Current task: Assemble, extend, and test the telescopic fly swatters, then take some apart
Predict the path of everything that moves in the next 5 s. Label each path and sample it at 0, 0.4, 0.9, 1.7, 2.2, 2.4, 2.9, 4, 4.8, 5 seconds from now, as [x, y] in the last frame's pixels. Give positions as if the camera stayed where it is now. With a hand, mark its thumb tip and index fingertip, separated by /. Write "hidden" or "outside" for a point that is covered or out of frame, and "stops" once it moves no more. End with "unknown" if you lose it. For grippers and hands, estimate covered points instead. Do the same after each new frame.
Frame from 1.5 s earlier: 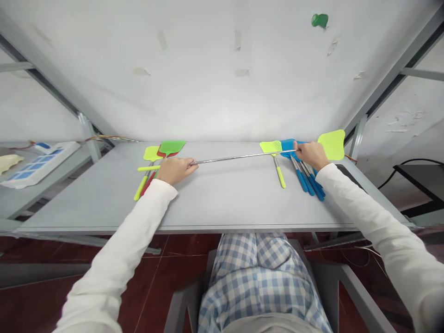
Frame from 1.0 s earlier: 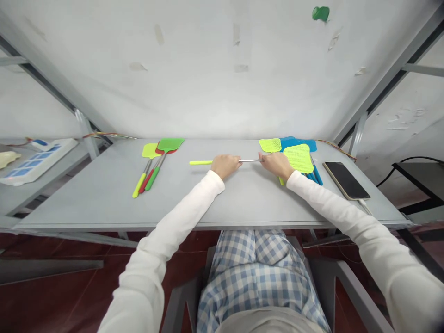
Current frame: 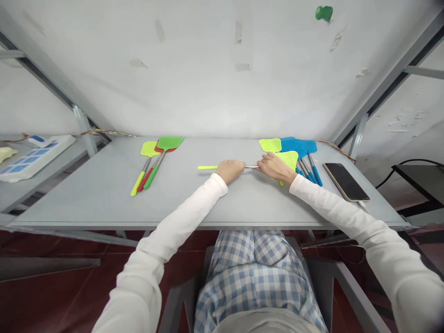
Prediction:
telescopic swatter handle with yellow grip: [234, 167] [225, 164] [194, 158] [212, 162] [221, 159] [224, 160] stops
neon yellow swatter head: [287, 163] [283, 156] [297, 152] [250, 171] [270, 145] [266, 141] [267, 144] [271, 152] stops
left hand: [240, 170]/[240, 170] [238, 165]/[237, 167] [212, 156]/[208, 160] [231, 155]/[226, 155] [237, 157]/[241, 149] [240, 159]/[244, 150] [241, 158]/[244, 150] [242, 162]/[243, 159] [248, 158]/[250, 162] [249, 158]/[249, 162]
right hand: [254, 169]/[261, 168] [254, 164]/[255, 161] [271, 150]/[272, 151] [246, 183]/[249, 163] [267, 152]/[259, 145] [269, 153]/[258, 142] [266, 155]/[256, 145] [264, 160]/[255, 154] stops

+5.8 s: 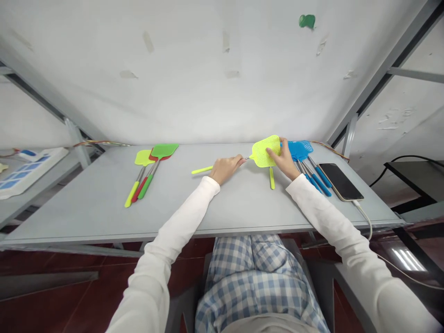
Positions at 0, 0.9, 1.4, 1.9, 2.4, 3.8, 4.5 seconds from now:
telescopic swatter handle with yellow grip: [221, 165] [233, 165] [227, 165] [226, 171] [221, 169] [227, 166] [229, 160]
neon yellow swatter head: [266, 152] [287, 154] [295, 150] [294, 155] [291, 146] [311, 150] [324, 146]
left hand: [244, 163]/[240, 163] [245, 168]/[241, 169] [230, 167]/[228, 167] [244, 172]/[238, 169] [234, 170]/[228, 169] [223, 169]/[216, 169] [204, 167]/[200, 168]
right hand: [269, 149]/[274, 136] [256, 164]/[258, 164] [262, 160]/[262, 160] [250, 167]/[252, 162] [256, 159]/[254, 157] [271, 159]/[273, 156] [284, 155]/[285, 152]

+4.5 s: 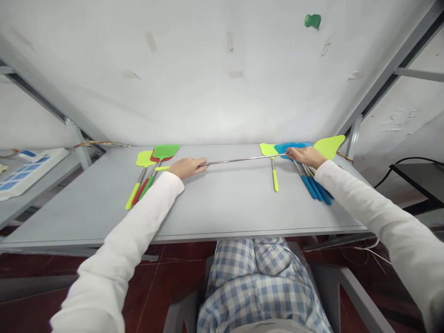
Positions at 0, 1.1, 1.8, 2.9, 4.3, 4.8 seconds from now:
telescopic swatter handle with yellow grip: [232, 161] [227, 160] [240, 166] [239, 169] [237, 177] [239, 179]
neon yellow swatter head: [329, 147] [331, 151] [321, 150] [316, 156] [284, 162] [284, 162]
left hand: [207, 168]/[203, 169] [194, 165]/[186, 168] [215, 172]/[207, 172] [218, 173]/[216, 172] [240, 179]/[236, 180] [243, 180]/[240, 180]
right hand: [287, 156]/[288, 153] [290, 155]/[295, 158] [280, 155]/[286, 159] [276, 163]/[283, 167] [255, 174]/[260, 172] [256, 173]/[260, 174]

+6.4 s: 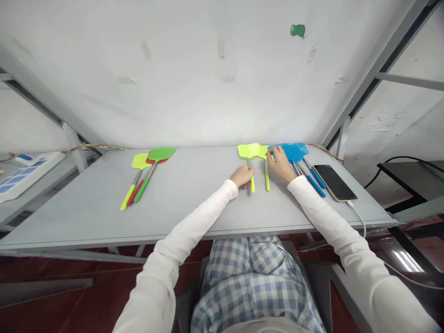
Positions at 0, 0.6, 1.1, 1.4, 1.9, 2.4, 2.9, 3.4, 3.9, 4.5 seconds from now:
telescopic swatter handle with yellow grip: [252, 176] [264, 173] [271, 180] [266, 181] stops
neon yellow swatter head: [248, 151] [266, 148] [262, 152] [255, 150] stops
green telescopic fly swatter: [153, 169] [153, 169] [153, 169] [153, 169] [159, 172] [207, 175] [232, 166] [241, 163] [240, 161] [239, 158]
left hand: [253, 171]/[254, 175] [271, 168]/[261, 170] [276, 171]/[267, 174] [235, 168]/[229, 171] [159, 179]/[155, 175] [196, 178]/[196, 170] [223, 168]/[225, 165] [243, 166]/[240, 165] [242, 164]/[241, 163] [233, 161]/[230, 161]
right hand: [270, 154]/[268, 155] [291, 152]/[292, 154] [284, 170]/[289, 164] [288, 165]/[293, 161] [267, 176]/[266, 175] [242, 170]/[238, 164] [238, 168]/[239, 162] [247, 164]/[246, 162] [248, 163]/[243, 161] [252, 158]/[247, 157]

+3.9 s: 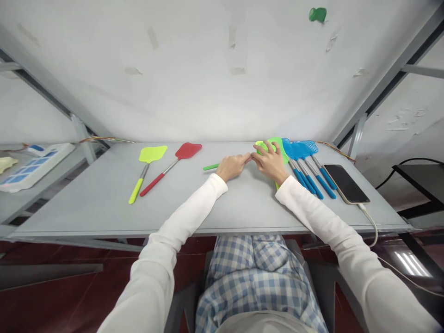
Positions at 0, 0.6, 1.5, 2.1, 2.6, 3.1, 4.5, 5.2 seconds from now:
green telescopic fly swatter: [248, 158] [247, 155] [255, 153] [253, 153] [245, 154] [241, 153] [248, 161] [247, 161]
left hand: [250, 161]/[248, 160] [241, 158]/[237, 158] [231, 158]/[228, 160] [221, 159]/[219, 159] [216, 159]/[214, 159] [211, 152]/[206, 158] [241, 167]/[234, 165] [244, 164]/[242, 162]
right hand: [256, 160]/[251, 158] [260, 155]/[255, 154] [277, 152]/[271, 154] [279, 150]/[277, 153] [281, 153]/[282, 149] [279, 150]/[280, 153] [260, 161]/[260, 162] [259, 161]/[254, 160]

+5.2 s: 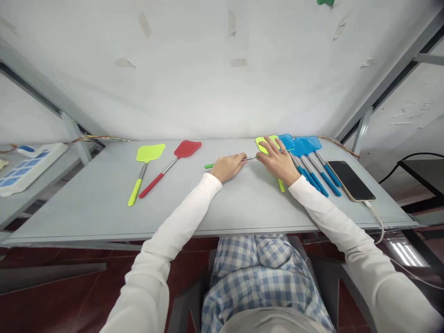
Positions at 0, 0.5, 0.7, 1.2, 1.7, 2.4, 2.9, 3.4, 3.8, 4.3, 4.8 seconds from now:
green telescopic fly swatter: [250, 159] [249, 162] [248, 162] [245, 150] [269, 161] [267, 158] [256, 159] [258, 162] [258, 159] [255, 155] [246, 158]
left hand: [247, 162]/[244, 159] [253, 164]/[248, 163] [252, 165]/[248, 163] [230, 156]/[226, 157] [253, 167]/[248, 165] [236, 165]/[231, 166] [213, 161]/[208, 165] [248, 165]/[243, 166] [225, 166]/[219, 169] [211, 163]/[203, 167] [194, 166]/[184, 172]
right hand: [262, 159]/[257, 158] [260, 161]/[253, 160] [261, 163]/[253, 161] [274, 149]/[269, 148] [257, 157]/[263, 163] [265, 152]/[274, 159] [276, 148]/[283, 160] [256, 154]/[263, 163] [271, 150]/[280, 161] [283, 143]/[290, 156] [288, 155]/[294, 154]

